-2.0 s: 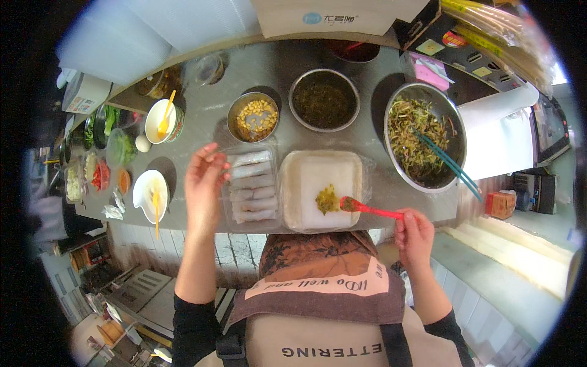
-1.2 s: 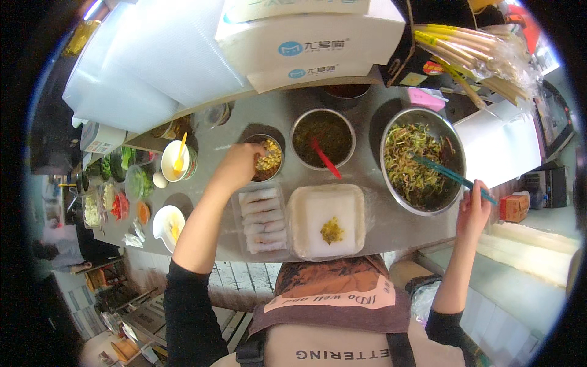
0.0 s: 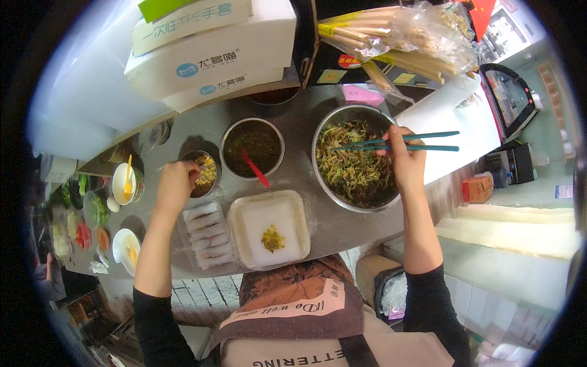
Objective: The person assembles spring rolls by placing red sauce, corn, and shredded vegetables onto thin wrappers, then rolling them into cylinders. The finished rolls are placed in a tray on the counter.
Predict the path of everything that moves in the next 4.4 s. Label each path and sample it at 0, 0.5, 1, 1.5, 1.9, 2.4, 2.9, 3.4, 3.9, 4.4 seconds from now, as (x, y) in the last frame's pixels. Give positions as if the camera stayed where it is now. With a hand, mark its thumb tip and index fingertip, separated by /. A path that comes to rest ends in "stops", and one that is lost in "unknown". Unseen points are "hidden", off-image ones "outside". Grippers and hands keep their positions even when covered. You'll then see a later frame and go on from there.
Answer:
pair of teal chopsticks: (399, 143) (382, 144) (432, 148) (350, 211) (340, 235) (415, 169) (407, 161) (440, 171) (327, 227) (333, 243)
left hand: (194, 176)/(197, 169) (188, 172)/(192, 166) (206, 172)/(209, 164) (205, 168)/(207, 164) (188, 180)/(189, 172) (266, 233)/(271, 224) (264, 251)/(265, 243) (263, 269)/(260, 260) (264, 267)/(261, 259) (242, 252)/(240, 249)
right hand: (391, 126)/(385, 133) (378, 128)/(371, 134) (445, 130)/(433, 138) (357, 189)/(347, 201) (309, 229)/(308, 231) (412, 149)/(402, 156) (411, 145)/(399, 148) (473, 154)/(459, 166) (307, 219)/(303, 224) (311, 232)/(309, 236)

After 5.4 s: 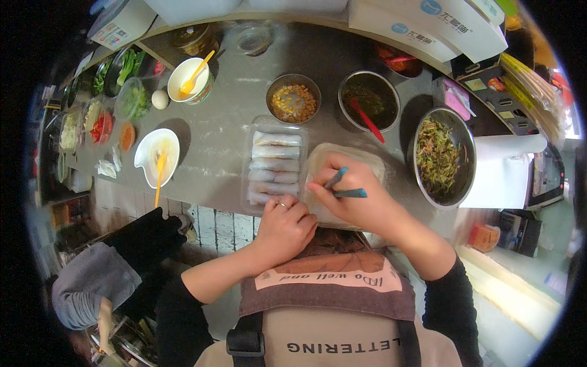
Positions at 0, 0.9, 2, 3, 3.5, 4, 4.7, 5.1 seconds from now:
pair of teal chopsticks: (338, 186) (360, 201) (351, 198) (457, 184) (456, 189) stops
left hand: (310, 228)/(312, 220) (299, 215)/(300, 205) (304, 208)/(302, 201) (327, 226)/(330, 219) (324, 222)/(326, 219) (324, 221)/(326, 218) (328, 216)/(332, 212) (335, 197)/(335, 190)
right hand: (311, 188)/(319, 188) (326, 195)/(330, 192) (328, 189)/(326, 184) (491, 200)/(479, 193) (407, 218)/(411, 209) (354, 230)/(359, 224) (351, 222)/(355, 218) (368, 202)/(370, 197)

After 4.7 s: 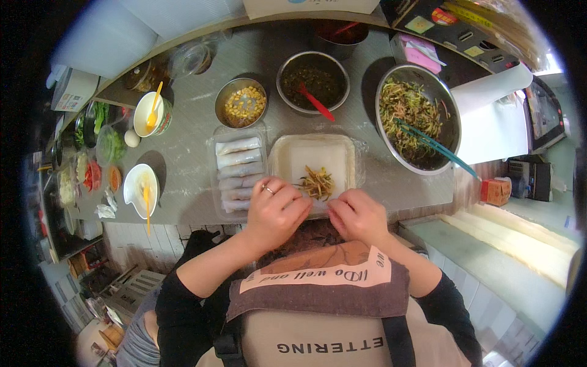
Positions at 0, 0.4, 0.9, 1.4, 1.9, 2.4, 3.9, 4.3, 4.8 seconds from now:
red plastic spoon: (317, 104) (317, 104) (317, 104) (317, 104) (317, 104) (317, 104) (317, 104) (317, 104) (329, 87)
thin white spring roll wrapper: (317, 178) (319, 180) (315, 172) (316, 180) (316, 164) (320, 152) (241, 207) (236, 211) (236, 211)
left hand: (304, 208)/(305, 204) (304, 188)/(303, 182) (300, 160)/(299, 146) (311, 190)/(310, 164) (308, 173)/(307, 158) (306, 177)/(310, 165) (239, 227)/(231, 214) (253, 223)/(247, 207) (281, 167)/(252, 129)
right hand: (331, 210)/(334, 205) (341, 185)/(340, 180) (334, 166)/(326, 161) (328, 188)/(324, 167) (325, 177)/(323, 159) (327, 159)/(325, 145) (264, 209)/(255, 198) (324, 151)/(329, 128) (328, 89)/(325, 82)

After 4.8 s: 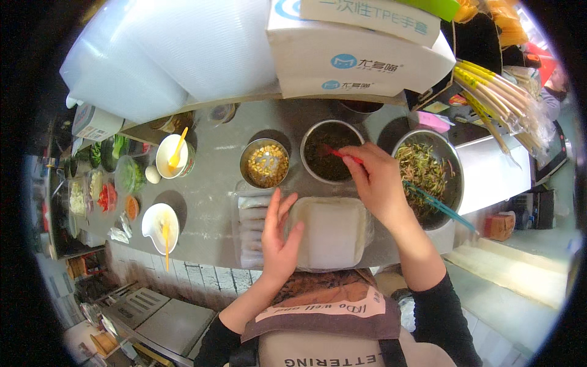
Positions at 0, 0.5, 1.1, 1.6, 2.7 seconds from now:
red plastic spoon: (347, 156) (347, 157) (358, 246) (379, 237) (322, 160)
pair of teal chopsticks: (440, 206) (440, 206) (440, 206) (440, 206) (460, 184)
left hand: (299, 226)/(275, 189) (293, 233)/(277, 202) (282, 233)/(277, 210) (248, 215)/(246, 197) (258, 173)/(263, 168)
right hand: (347, 159)/(344, 152) (367, 158)/(356, 154) (383, 265)/(378, 262) (411, 243)/(402, 238) (448, 176)/(446, 181)

